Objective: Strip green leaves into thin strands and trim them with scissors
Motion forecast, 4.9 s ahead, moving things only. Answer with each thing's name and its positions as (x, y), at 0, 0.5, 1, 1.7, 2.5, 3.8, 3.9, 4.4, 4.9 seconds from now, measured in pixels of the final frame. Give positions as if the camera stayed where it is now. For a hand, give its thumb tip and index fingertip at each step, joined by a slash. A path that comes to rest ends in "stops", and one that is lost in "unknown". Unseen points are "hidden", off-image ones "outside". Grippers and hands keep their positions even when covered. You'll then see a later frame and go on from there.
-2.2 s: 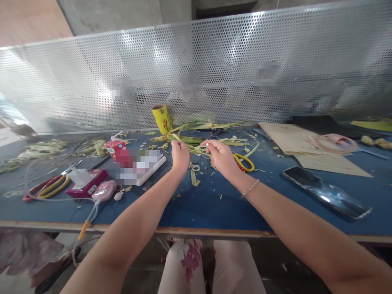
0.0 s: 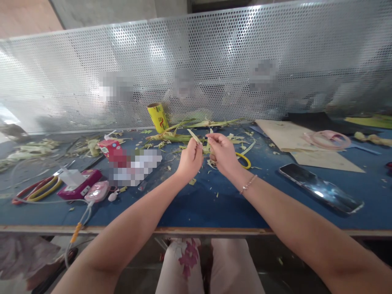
pale green leaf strip: (203, 145) (196, 144) (198, 143) (198, 144) (199, 145) (205, 155) (204, 155) (196, 147) (196, 148)
left hand: (201, 145)/(201, 149) (195, 141)/(196, 145) (198, 142)/(197, 146) (197, 141)/(196, 146) (195, 142)/(196, 144) (208, 158)/(203, 159) (207, 156)/(202, 157) (194, 140)/(191, 145) (195, 143)/(194, 145)
right hand: (207, 137)/(205, 137) (202, 141)/(199, 138) (205, 139)/(203, 135) (205, 138)/(204, 135) (207, 149)/(201, 140) (212, 148)/(204, 142) (213, 147)/(205, 140) (213, 145)/(211, 132) (198, 160)/(195, 158)

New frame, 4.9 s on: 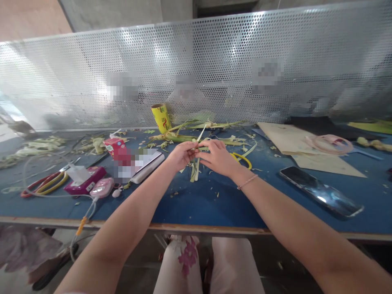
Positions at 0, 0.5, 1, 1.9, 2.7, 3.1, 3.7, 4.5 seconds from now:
left hand: (197, 143)/(196, 145) (202, 152)/(203, 149) (206, 151)/(202, 154) (206, 158)/(201, 159) (202, 140)/(200, 151) (204, 143)/(200, 153) (207, 146)/(204, 155) (202, 149)/(204, 149)
right hand: (200, 160)/(197, 158) (205, 148)/(204, 150) (213, 140)/(209, 141) (205, 150)/(204, 152) (205, 151)/(201, 152) unknown

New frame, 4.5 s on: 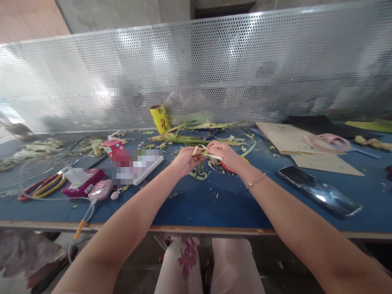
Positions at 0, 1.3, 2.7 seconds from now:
pale green leaf strip: (204, 152) (203, 150) (193, 149)
left hand: (201, 150)/(203, 149) (204, 147)/(199, 148) (186, 145)/(187, 146)
right hand: (208, 151)/(216, 158) (205, 144)/(207, 150) (198, 153)/(195, 149)

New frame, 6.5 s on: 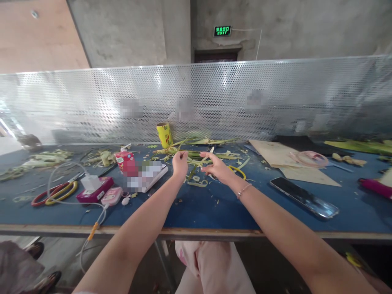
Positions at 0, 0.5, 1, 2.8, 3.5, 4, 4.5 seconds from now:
pale green leaf strip: (195, 162) (198, 160) (198, 158) (201, 158) (205, 157) (203, 157) (202, 156)
left hand: (186, 153)/(189, 155) (189, 150)/(190, 151) (192, 150)/(192, 152) (193, 151)/(193, 156) (198, 151)/(196, 155) unknown
right hand: (201, 169)/(200, 154) (206, 167)/(206, 152) (202, 161)/(198, 157) (208, 155)/(205, 159) (211, 152)/(213, 159) unknown

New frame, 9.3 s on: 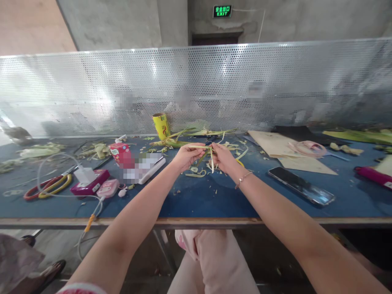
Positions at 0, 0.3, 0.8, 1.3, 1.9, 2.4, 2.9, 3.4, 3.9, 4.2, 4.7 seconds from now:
left hand: (203, 150)/(204, 145) (207, 151)/(205, 153) (210, 151)/(204, 157) (206, 149)/(199, 152) (203, 152)/(198, 152) (206, 155)/(205, 156) (203, 150)/(199, 154) (203, 154)/(200, 155) (207, 155)/(203, 154) (204, 145)/(203, 152) (202, 147)/(199, 154)
right hand: (210, 141)/(211, 147) (208, 142)/(209, 149) (206, 144)/(207, 149) (212, 143)/(211, 143) (202, 153)/(202, 156) (203, 149)/(206, 150) (208, 150)/(209, 151) (204, 153)/(200, 154) (205, 148)/(205, 150) (203, 150)/(204, 151) (205, 147)/(208, 152)

